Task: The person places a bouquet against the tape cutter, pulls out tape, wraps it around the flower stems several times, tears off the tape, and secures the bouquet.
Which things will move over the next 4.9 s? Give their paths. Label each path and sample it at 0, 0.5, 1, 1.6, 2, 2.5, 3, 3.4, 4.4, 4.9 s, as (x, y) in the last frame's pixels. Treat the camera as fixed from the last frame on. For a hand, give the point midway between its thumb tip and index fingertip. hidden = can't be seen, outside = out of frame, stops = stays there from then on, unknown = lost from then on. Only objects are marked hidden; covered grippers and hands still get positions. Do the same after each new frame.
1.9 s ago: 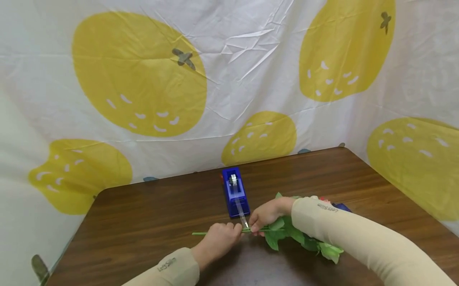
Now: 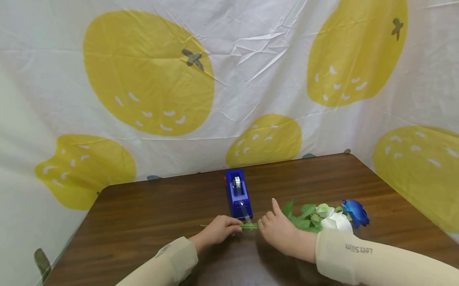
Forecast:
bouquet of artificial roses: (308, 221) (298, 235) (295, 240) (295, 236) (293, 232) (303, 199) (301, 195) (302, 206) (294, 228) (293, 231)
left hand: (239, 222) (238, 221) (237, 220) (237, 220) (237, 220) (233, 213) (236, 220) (236, 222) (233, 216) (235, 214)
right hand: (259, 217) (258, 211) (250, 223) (254, 225) (254, 224) (255, 217) (256, 212) (253, 213) (250, 202) (250, 213)

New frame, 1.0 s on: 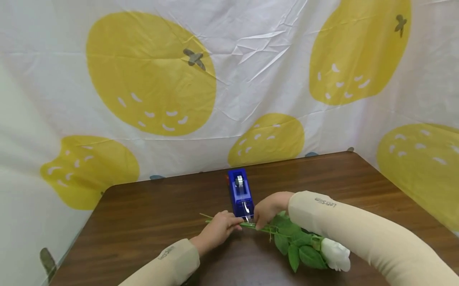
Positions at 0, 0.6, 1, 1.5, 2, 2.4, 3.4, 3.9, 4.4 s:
bouquet of artificial roses: (298, 239) (298, 235) (296, 231) (306, 198) (303, 194) (305, 205) (296, 227) (296, 230) (296, 232)
left hand: (240, 219) (239, 219) (240, 219) (236, 212) (238, 219) (238, 221) (235, 216) (237, 213) (235, 211)
right hand: (252, 223) (256, 224) (257, 223) (257, 216) (258, 211) (255, 212) (253, 201) (253, 212) (252, 218)

